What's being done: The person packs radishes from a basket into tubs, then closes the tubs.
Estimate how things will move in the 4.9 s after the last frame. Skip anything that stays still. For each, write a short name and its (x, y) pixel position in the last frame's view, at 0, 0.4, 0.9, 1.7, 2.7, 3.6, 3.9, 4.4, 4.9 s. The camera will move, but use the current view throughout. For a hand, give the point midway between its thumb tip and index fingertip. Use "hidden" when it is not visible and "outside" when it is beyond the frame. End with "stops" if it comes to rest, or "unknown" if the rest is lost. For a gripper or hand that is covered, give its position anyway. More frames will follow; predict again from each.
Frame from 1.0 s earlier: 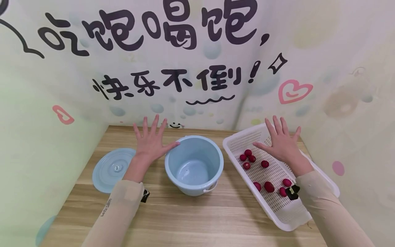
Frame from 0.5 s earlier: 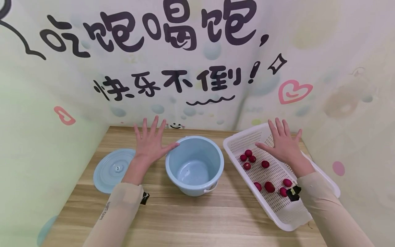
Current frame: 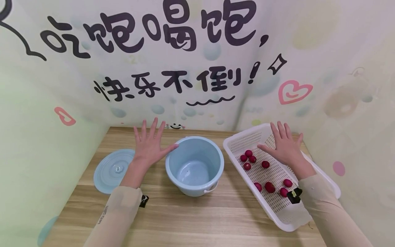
left hand: (171, 133) (172, 135) (172, 138) (172, 151) (173, 160) (173, 160) unknown
right hand: (264, 134) (265, 136) (265, 139) (266, 144) (267, 151) (262, 160) stops

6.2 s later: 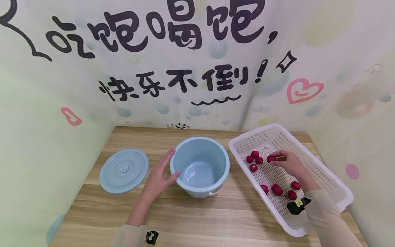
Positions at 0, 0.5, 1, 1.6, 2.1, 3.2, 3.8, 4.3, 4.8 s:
red radish: (271, 159) (268, 157) (264, 156) (257, 154) (247, 153) (229, 157) (211, 182) hidden hidden
right hand: (268, 159) (265, 157) (262, 155) (255, 154) (245, 153) (226, 157) (228, 155) (233, 154) (240, 154)

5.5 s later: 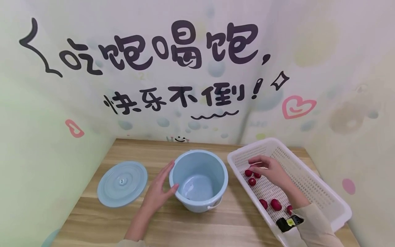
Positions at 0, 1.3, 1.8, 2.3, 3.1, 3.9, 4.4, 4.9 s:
right hand: (249, 165) (257, 166) (257, 168) (259, 170) (257, 174) (257, 175) (258, 173) (259, 169)

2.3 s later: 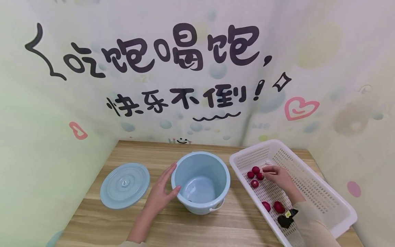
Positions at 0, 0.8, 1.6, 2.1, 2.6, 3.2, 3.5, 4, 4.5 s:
red radish: (260, 176) (260, 176) (260, 176) (261, 173) (263, 170) (260, 166) (255, 166) (246, 166) (237, 168)
right hand: (261, 172) (259, 176) (259, 177) (260, 174) (262, 171) (258, 167) (253, 166) (245, 166) (236, 168)

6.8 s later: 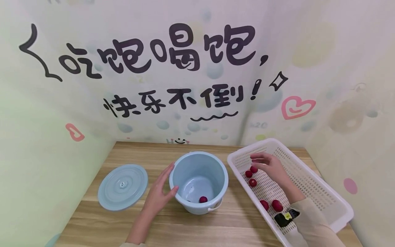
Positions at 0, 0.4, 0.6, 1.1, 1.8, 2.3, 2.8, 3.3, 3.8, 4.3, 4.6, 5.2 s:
right hand: (251, 160) (254, 160) (256, 160) (257, 162) (257, 164) (256, 166) (254, 168) (253, 169) (253, 169) (252, 170) (253, 168) (253, 161)

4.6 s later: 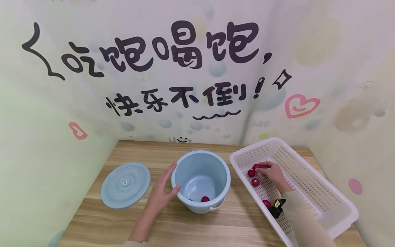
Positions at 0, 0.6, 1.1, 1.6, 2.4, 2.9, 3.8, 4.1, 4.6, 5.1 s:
red radish: (256, 167) (257, 161) (253, 158) (245, 161) (231, 169) (186, 194) stops
right hand: (256, 167) (256, 160) (253, 158) (245, 161) (231, 168) (228, 171) (248, 168) (255, 169) (263, 172) (262, 193)

